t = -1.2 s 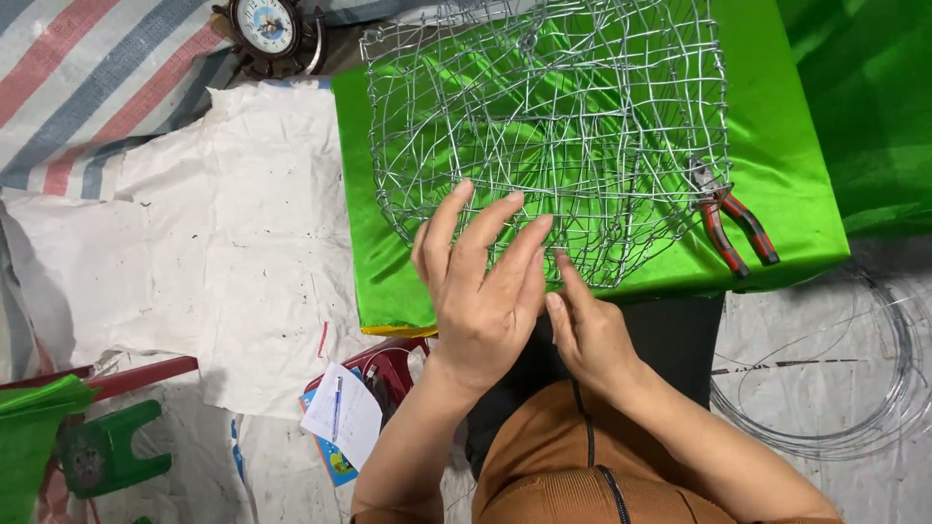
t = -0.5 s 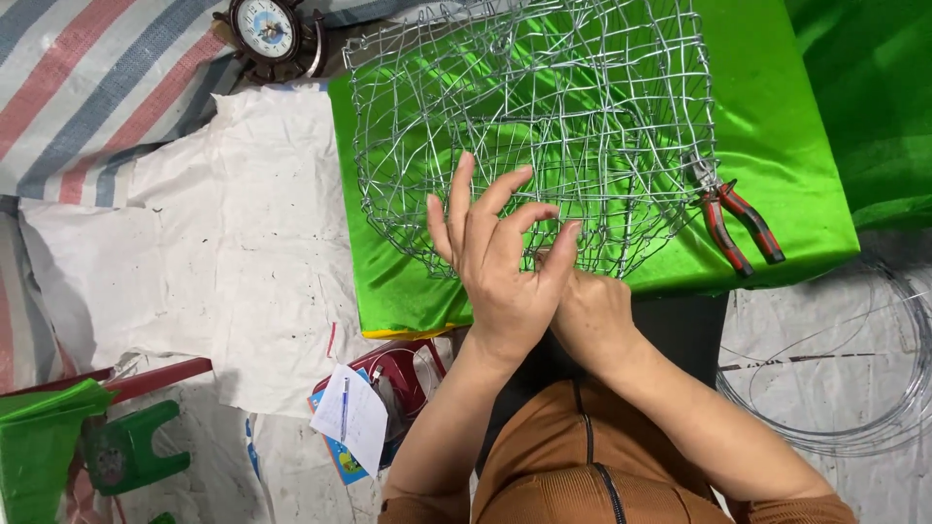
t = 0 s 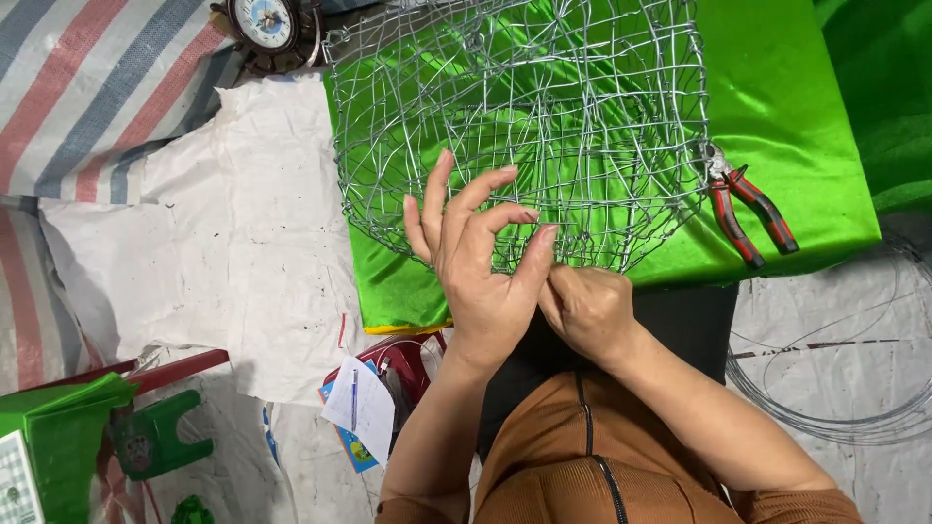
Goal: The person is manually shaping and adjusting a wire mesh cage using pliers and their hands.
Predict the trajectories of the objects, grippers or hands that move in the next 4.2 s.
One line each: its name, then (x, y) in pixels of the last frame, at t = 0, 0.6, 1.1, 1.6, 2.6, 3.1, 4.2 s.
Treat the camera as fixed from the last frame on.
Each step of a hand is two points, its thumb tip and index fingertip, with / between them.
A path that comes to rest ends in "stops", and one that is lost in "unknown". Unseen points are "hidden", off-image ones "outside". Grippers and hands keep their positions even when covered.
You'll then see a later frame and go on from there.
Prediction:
wire mesh cage: (518, 124) (522, 126) (519, 123) (531, 108) (524, 116) (526, 109) (521, 121)
left hand: (556, 228)/(535, 222) (561, 229)/(543, 227) (558, 221)/(544, 213) (559, 227)/(544, 220) (564, 235)/(555, 232) (555, 225)/(548, 225) (555, 233)/(550, 234)
right hand: (544, 268)/(557, 291) (550, 267)/(559, 292) (557, 249)/(563, 280) (564, 268)/(566, 285) (551, 273)/(546, 279) (550, 271)/(548, 275) (579, 286)/(579, 263)

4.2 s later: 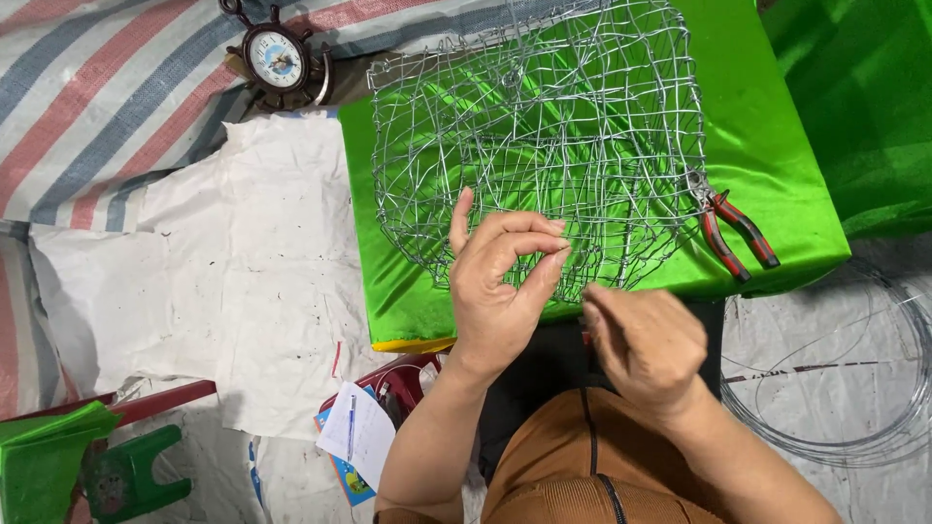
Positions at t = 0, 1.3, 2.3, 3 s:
wire mesh cage: (536, 146) (540, 165) stops
left hand: (569, 247)/(566, 247) (565, 279)/(552, 262) (555, 274)/(556, 260) (563, 273)/(567, 260)
right hand: (589, 300)/(589, 278) (557, 231)/(573, 241) (564, 223)/(577, 236) (556, 194)/(571, 206)

